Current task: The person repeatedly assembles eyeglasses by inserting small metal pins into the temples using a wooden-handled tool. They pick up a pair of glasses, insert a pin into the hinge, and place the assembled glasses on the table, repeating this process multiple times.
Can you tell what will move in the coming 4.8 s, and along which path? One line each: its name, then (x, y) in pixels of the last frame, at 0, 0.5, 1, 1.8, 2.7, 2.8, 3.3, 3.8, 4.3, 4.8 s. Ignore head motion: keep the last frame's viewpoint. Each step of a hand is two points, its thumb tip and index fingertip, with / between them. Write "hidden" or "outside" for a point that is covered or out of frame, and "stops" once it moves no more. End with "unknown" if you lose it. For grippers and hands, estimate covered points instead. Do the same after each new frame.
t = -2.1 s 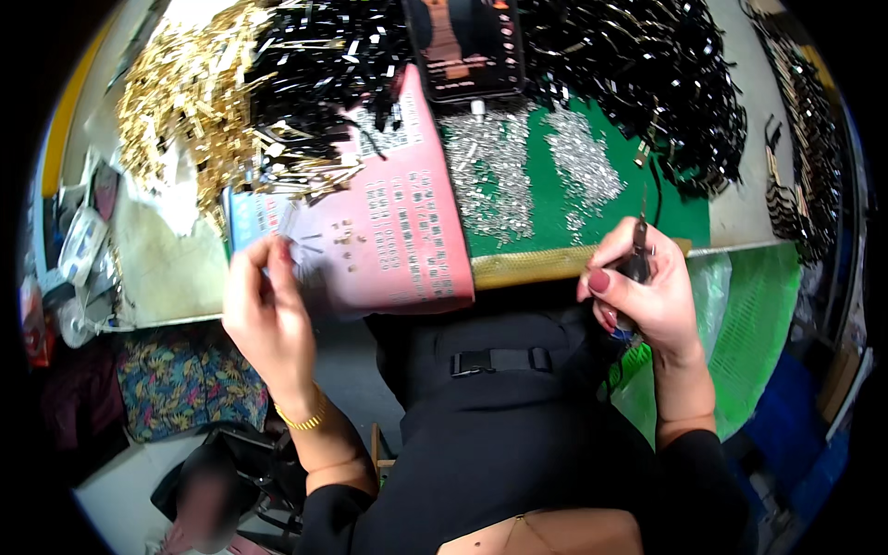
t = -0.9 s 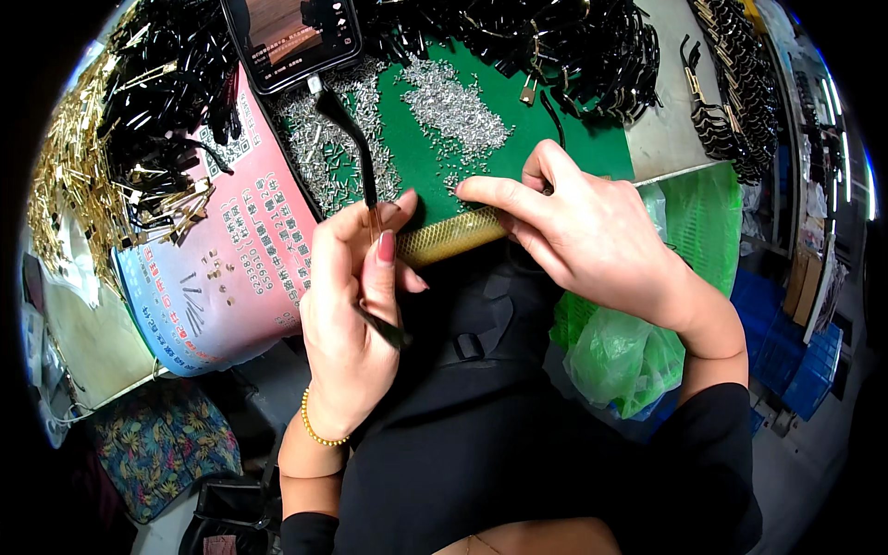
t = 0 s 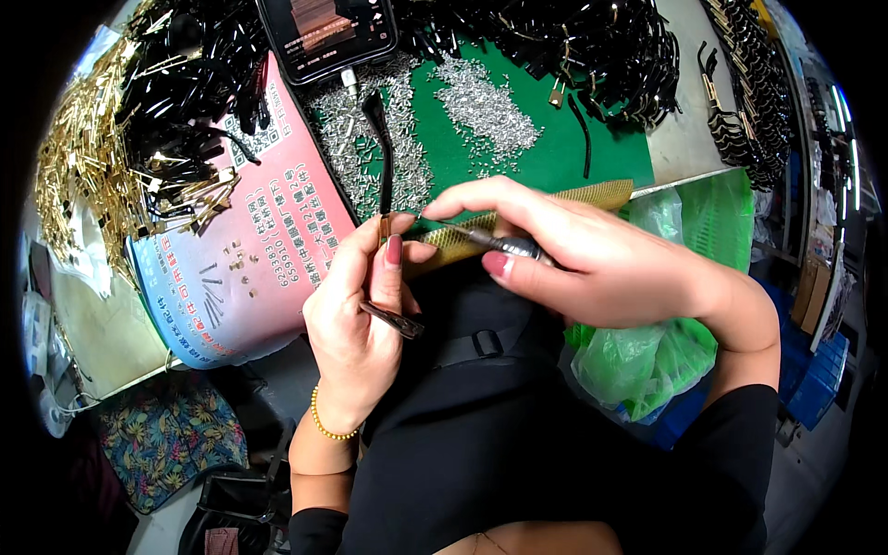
black corded electric screwdriver: (534, 255) (562, 320) (704, 128) (722, 164) (562, 224) (553, 219) (575, 224) (568, 220) (563, 220) (556, 220)
black eyeglass frame front: hidden hidden hidden hidden (307, 244) (307, 244) (307, 244) (310, 236) (344, 280) (368, 320)
black and gold eyeglass temple: (387, 166) (423, 175) (121, 174) (113, 229) (296, 148) (359, 215) (152, 233) (138, 181) (167, 181) (232, 175)
black and gold eyeglass temple: (386, 316) (431, 338) (130, 250) (143, 312) (273, 344) (319, 366) (212, 328) (155, 242) (196, 258) (263, 243)
left hand: (391, 247)/(394, 215) (394, 257)/(393, 213) (165, 199)/(177, 178) (151, 241)/(160, 210) (319, 211)/(341, 211) (360, 243)/(373, 235) (223, 241)/(237, 209) (197, 191)/(200, 167) (234, 207)/(239, 183) (292, 223)/(294, 197)
right hand: (500, 254)/(439, 204) (483, 282)/(454, 230) (683, 97)/(682, 105) (717, 84)/(729, 79) (497, 223)/(429, 183) (498, 227)/(429, 180) (509, 224)/(461, 193) (500, 218)/(454, 182) (512, 222)/(449, 182) (516, 221)/(436, 177)

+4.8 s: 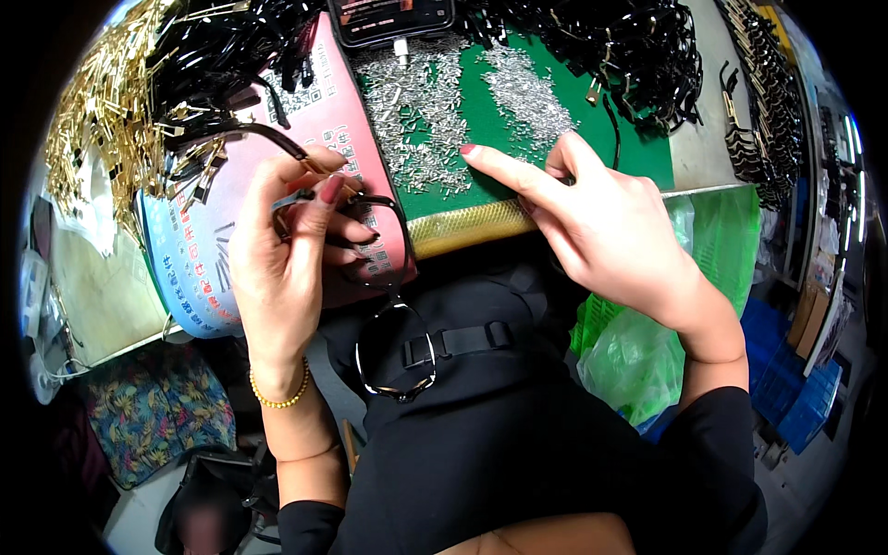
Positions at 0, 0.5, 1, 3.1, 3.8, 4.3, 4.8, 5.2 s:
black corded electric screwdriver: (590, 208) (541, 220) (534, 218) (603, 228) (583, 221) (556, 231) (554, 221) (555, 218)
black eyeglass frame front: (393, 293) (395, 301) (396, 306) (336, 183) (327, 158) (333, 145) stops
black and gold eyeglass temple: (264, 132) (270, 143) (283, 165) (196, 39) (193, 36) (177, 23) (197, 22) (194, 38)
black and gold eyeglass temple: (291, 201) (333, 206) (368, 210) (184, 254) (344, 342) (291, 358) (303, 365) (312, 315)
left hand: (326, 183)/(330, 158) (333, 190)/(343, 169) (332, 232)/(349, 190) (237, 234)/(235, 217) (380, 287)/(350, 287) (369, 278)/(343, 275) (368, 280)/(347, 269) (357, 276)/(347, 256)
right hand: (548, 207)/(479, 154) (502, 234)/(416, 214) (489, 229)/(413, 214) (546, 222)/(498, 190) (544, 221)/(472, 185) (483, 254)/(390, 228) (479, 254)/(392, 237) (486, 258)/(396, 241)

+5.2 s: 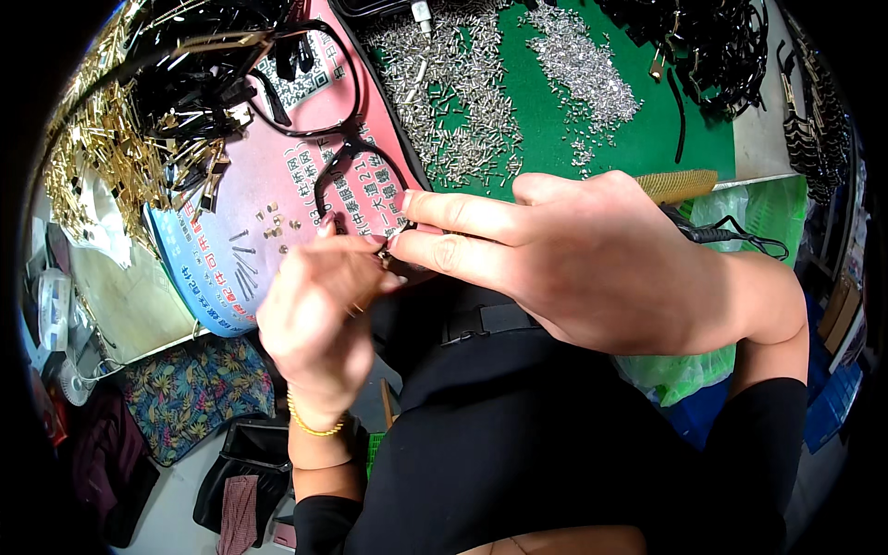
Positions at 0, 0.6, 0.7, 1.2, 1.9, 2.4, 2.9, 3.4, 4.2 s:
black corded electric screwdriver: (610, 215) (610, 207) (598, 202) (676, 199) (734, 169) (698, 183) (691, 190) (702, 238) (673, 265)
black eyeglass frame front: (348, 137) (351, 128) (350, 130) (327, 144) (136, 328) stops
black and gold eyeglass temple: (139, 62) (111, 58) (110, 73) (114, 81) hidden hidden hidden hidden hidden
black and gold eyeglass temple: (340, 326) (355, 368) (356, 373) (289, 378) hidden hidden hidden hidden hidden
black and gold eyeglass temple: hidden hidden hidden hidden hidden (683, 122) (681, 131) (697, 205) (518, 172)
left hand: (386, 276)/(372, 262) (383, 270)/(364, 268) (382, 270)/(363, 270) (334, 313)/(300, 302) (211, 196)/(191, 191) (230, 209)/(205, 211) (177, 197)/(170, 188) (254, 244)/(250, 206) (475, 266)/(490, 251)
right hand: (530, 256)/(428, 241) (501, 247)/(426, 230) (487, 244)/(424, 223) (612, 189)/(617, 168) (695, 142)/(701, 119) (660, 161)/(654, 132) (655, 169)/(659, 143) (645, 202)/(661, 184) (631, 194)/(612, 179)

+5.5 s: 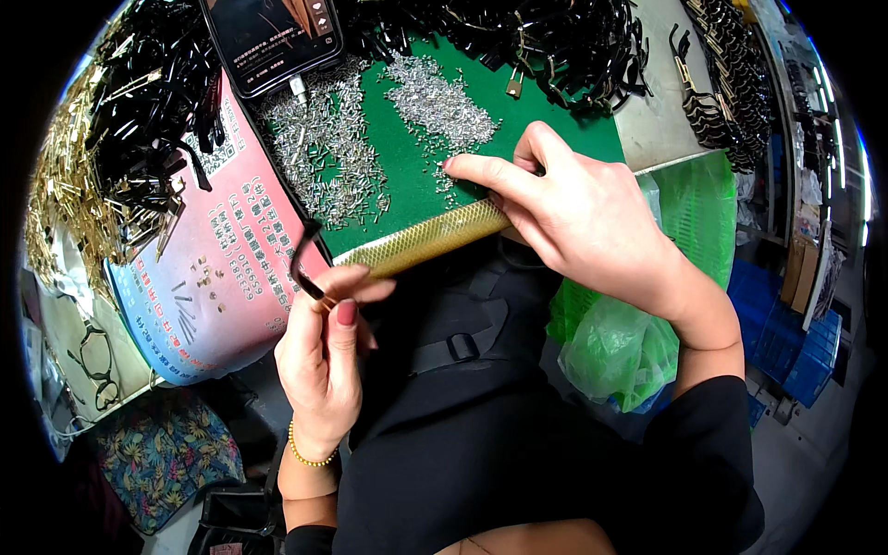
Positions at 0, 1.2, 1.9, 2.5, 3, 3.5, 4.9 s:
black corded electric screwdriver: (555, 201) (508, 321) (511, 290) (514, 264) (529, 290) (524, 274) (514, 316)
black and gold eyeglass temple: (301, 275) (367, 181) hidden hidden hidden hidden hidden
black and gold eyeglass temple: hidden hidden hidden (412, 282) (449, 299) (435, 314) (313, 182)
black and gold eyeglass temple: hidden hidden (163, 281) (350, 410) (375, 421) (404, 415) (273, 347)
left hand: (347, 300)/(356, 274) (345, 261)/(333, 228) (170, 261)/(161, 254) (369, 309)/(367, 290) (395, 328)/(388, 304) (368, 336)/(380, 313) (327, 264)/(339, 233)
right hand: (512, 204)/(466, 168) (404, 280)/(374, 237) (213, 171)/(208, 146) (449, 293)/(424, 267) (466, 321)/(449, 296) (466, 300)/(480, 249) (423, 292)/(369, 236)

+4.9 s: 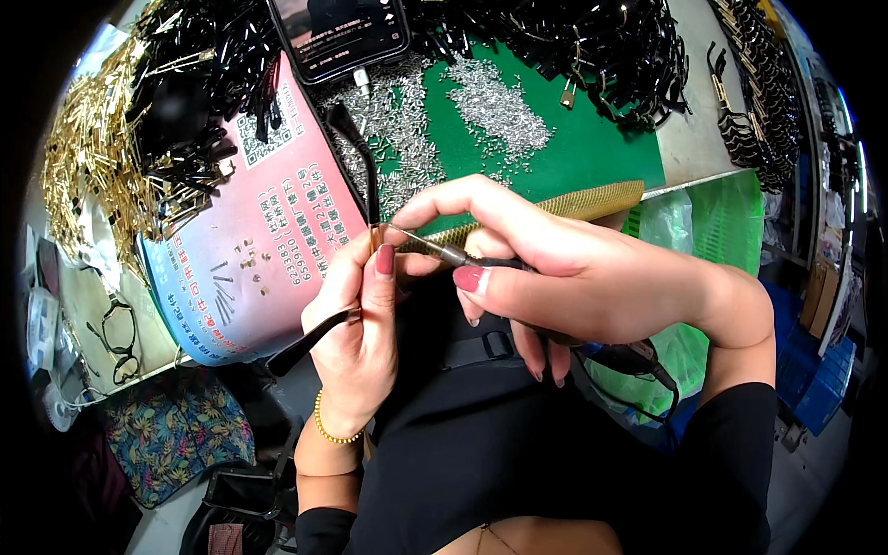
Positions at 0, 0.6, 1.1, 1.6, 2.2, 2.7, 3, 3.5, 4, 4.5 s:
black corded electric screwdriver: (562, 316) (537, 296) (664, 179) (731, 182) (566, 244) (581, 220) (590, 215) (589, 217) (582, 218) (518, 239)
black eyeglass frame front: hidden hidden hidden hidden (344, 263) (338, 257) (338, 257) (338, 257) (361, 304) (365, 336)
black and gold eyeglass temple: (369, 173) (390, 194) (234, 207) (208, 243) (301, 151) (372, 218) (396, 210) (120, 231) (207, 167) (260, 194)
black and gold eyeglass temple: (316, 333) (394, 340) (256, 322) (251, 367) (327, 329) (360, 355) (375, 352) (159, 320) (209, 228) (274, 240)
left hand: (379, 255)/(392, 225) (386, 252)/(381, 218) (281, 251)/(292, 225) (267, 279)/(269, 237) (305, 219)/(304, 188) (372, 244)/(380, 224) (396, 239)/(409, 219) (198, 217)/(214, 183) (287, 207)/(295, 183) (330, 233)/(338, 214)
right hand: (481, 289)/(425, 230) (472, 292)/(457, 220) (647, 108)/(644, 120) (719, 104)/(726, 95) (504, 250)/(479, 210) (535, 229)/(486, 196) (546, 222)/(497, 191) (542, 223)/(488, 193) (541, 225)/(462, 188) (484, 260)/(396, 251)

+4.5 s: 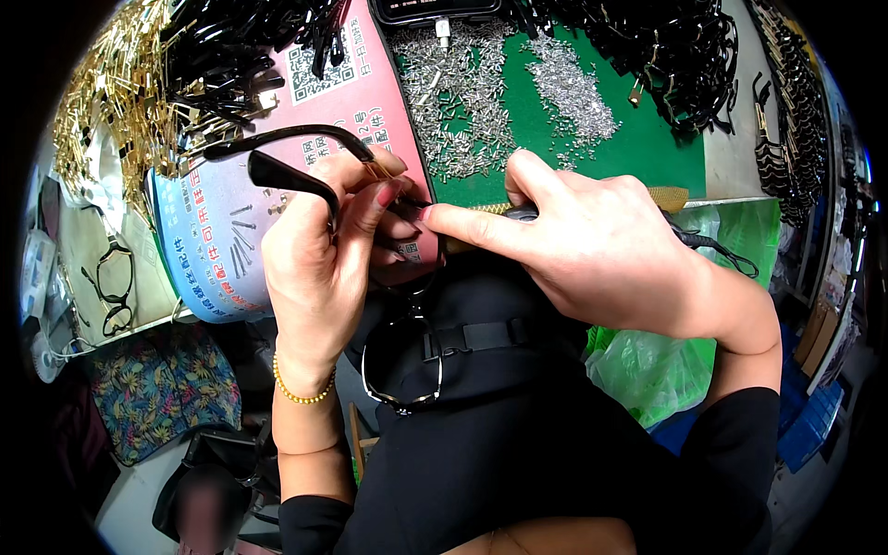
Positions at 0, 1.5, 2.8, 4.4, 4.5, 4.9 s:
black corded electric screwdriver: (576, 222) (574, 216) (567, 220) (648, 213) stops
black eyeglass frame front: (405, 302) (424, 294) (417, 307) (364, 158) stops
black and gold eyeglass temple: (305, 130) (269, 193) (346, 270) (194, 28) stops
black and gold eyeglass temple: (312, 185) (312, 188) (370, 261) (155, 191) (154, 169) (191, 228)
left hand: (379, 185)/(390, 166) (375, 191)/(385, 173) (389, 198)/(398, 177) (201, 144)/(207, 115) (191, 162)/(204, 125) (255, 226)/(245, 206)
right hand: (535, 239)/(447, 215) (529, 231)/(448, 216) (509, 222)/(428, 199) (591, 203)/(554, 161) (591, 203)/(553, 161) (589, 201)/(545, 162)

